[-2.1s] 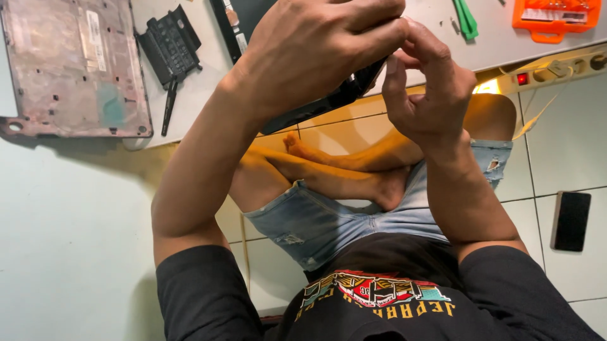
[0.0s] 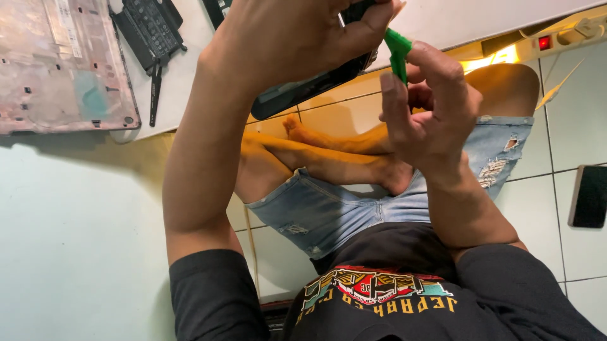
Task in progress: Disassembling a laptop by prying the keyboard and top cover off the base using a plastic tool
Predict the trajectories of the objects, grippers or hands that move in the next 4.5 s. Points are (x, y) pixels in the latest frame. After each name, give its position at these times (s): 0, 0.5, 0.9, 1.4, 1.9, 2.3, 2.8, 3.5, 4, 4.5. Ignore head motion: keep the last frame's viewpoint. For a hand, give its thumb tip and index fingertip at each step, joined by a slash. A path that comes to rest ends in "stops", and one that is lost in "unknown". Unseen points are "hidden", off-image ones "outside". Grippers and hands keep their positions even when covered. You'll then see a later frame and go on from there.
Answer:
green plastic pry tool: (399, 59) (391, 62) (449, 44) (421, 10) (418, 9) (400, 7) (428, 11) outside outside outside
right hand: (390, 76)/(409, 56) (379, 67)/(394, 38) (485, 38)/outside (401, 18)/outside (402, 13)/outside (397, 16)/(412, 20) (427, 23)/(428, 15) outside outside/(440, 13) (420, 5)/(430, 3)

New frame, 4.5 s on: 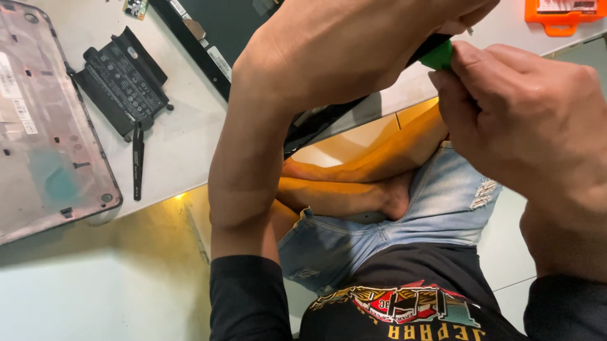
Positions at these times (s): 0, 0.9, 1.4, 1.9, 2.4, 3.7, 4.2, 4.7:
small black laptop: (303, 52) (302, 49) (301, 47) (304, 47) (307, 43) outside outside outside
green plastic pry tool: (439, 57) (432, 48) (476, 42) (472, 36) (461, 53) (435, 60) (466, 63) (430, 84)
right hand: (444, 67)/(453, 66) (430, 58)/(458, 75) (479, 56)/(470, 51) (469, 44)/(470, 52) (454, 65)/(450, 42) (418, 52)/(427, 23) (428, 64)/(447, 11) (396, 80)/(401, 58)

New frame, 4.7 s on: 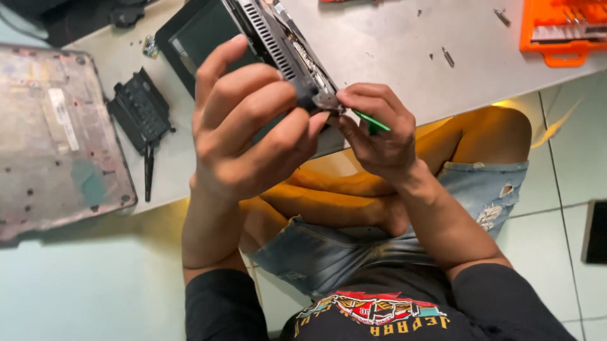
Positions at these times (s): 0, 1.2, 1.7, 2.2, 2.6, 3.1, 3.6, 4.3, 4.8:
small black laptop: (270, 57) (260, 50) (238, 88) (242, 127) (272, 144) (258, 148) (193, 192) (183, 201) (186, 202)
green plastic pry tool: (372, 122) (382, 106) outside outside (449, 8) outside (277, 87) (307, 129) (227, 122)
left hand: (321, 114)/(300, 122) (332, 124)/(307, 125) (304, 177)/(275, 176) (247, 242)/(218, 240) (201, 267)/(189, 247) (205, 250)/(181, 241) (191, 260)/(177, 245) (199, 262)/(184, 245) (200, 257)/(187, 245)
right hand: (340, 118)/(343, 99) (347, 118)/(346, 94) outside unknown

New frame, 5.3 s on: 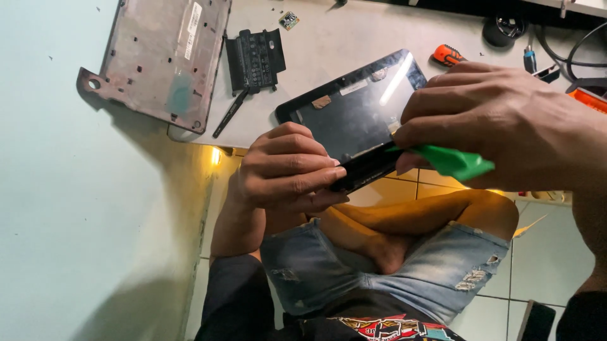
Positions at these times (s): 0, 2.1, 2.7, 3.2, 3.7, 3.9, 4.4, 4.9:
small black laptop: (370, 142) (412, 115) (398, 128) (427, 132) (472, 128) (480, 129) (481, 129) (468, 133)
green plastic pry tool: (448, 159) hidden (517, 158) (495, 151) (496, 135) (495, 135) (474, 144) (513, 150)
left hand: (348, 192)/(342, 175) (312, 107)/(310, 102) (321, 133)/(284, 118) (424, 162)/(378, 129) (482, 145)/(456, 135) (496, 155)/(460, 138) (500, 140)/(470, 130) (473, 162)/(459, 147)

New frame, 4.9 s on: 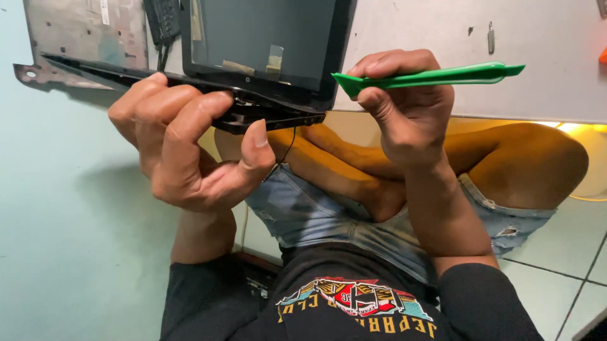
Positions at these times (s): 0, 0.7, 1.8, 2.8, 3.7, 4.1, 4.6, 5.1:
small black laptop: (237, 81) (239, 49) (229, 18) (218, 19) (223, 25) (230, 30) stops
green plastic pry tool: (427, 78) (425, 74) (393, 85) (349, 130) (359, 136) (376, 110) (381, 115) (369, 111)
left hand: (254, 119)/(228, 103) (261, 141)/(219, 125) (246, 113)/(218, 106) (245, 118)/(215, 105) (249, 120)/(220, 107) (256, 125)/(223, 108) (255, 131)/(222, 116) (255, 131)/(221, 120)
right hand: (364, 94)/(375, 75) (363, 81)/(381, 66) (344, 96)/(348, 87) (315, 108)/(314, 99) (329, 113)/(326, 104) (341, 100)/(330, 104) (352, 104)/(343, 102) (337, 103)/(339, 96)

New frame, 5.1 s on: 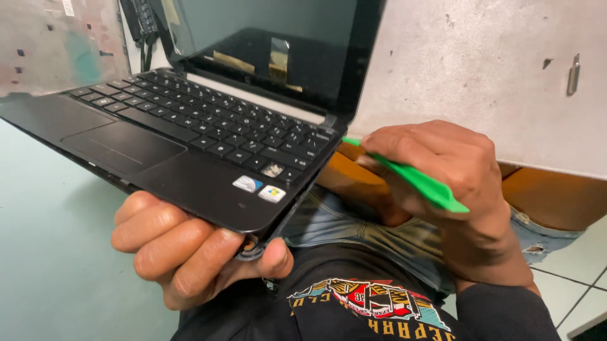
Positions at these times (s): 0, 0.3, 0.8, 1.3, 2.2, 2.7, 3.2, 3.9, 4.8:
small black laptop: (223, 102) (216, 102) (225, 103) (226, 108) (222, 119) (221, 138) (203, 137) (172, 128) (196, 101)
green plastic pry tool: (408, 174) (415, 188) (411, 191) (403, 206) (390, 224) (381, 227) (384, 195) (384, 181) (383, 201)
left hand: (274, 250)/(230, 235) (279, 248)/(231, 234) (274, 249)/(231, 235) (272, 251)/(229, 238) (264, 263)/(226, 245) (267, 272)/(226, 252) (268, 268)/(232, 249) (264, 268)/(228, 245) (274, 260)/(240, 243)
right hand: (366, 159)/(368, 151) (368, 166)/(368, 159) (371, 165)/(366, 162) (375, 179)/(358, 161) (358, 183)/(349, 175) (359, 185)/(344, 173) (362, 164)/(358, 157) (357, 168)/(349, 155) (358, 164)/(350, 149)

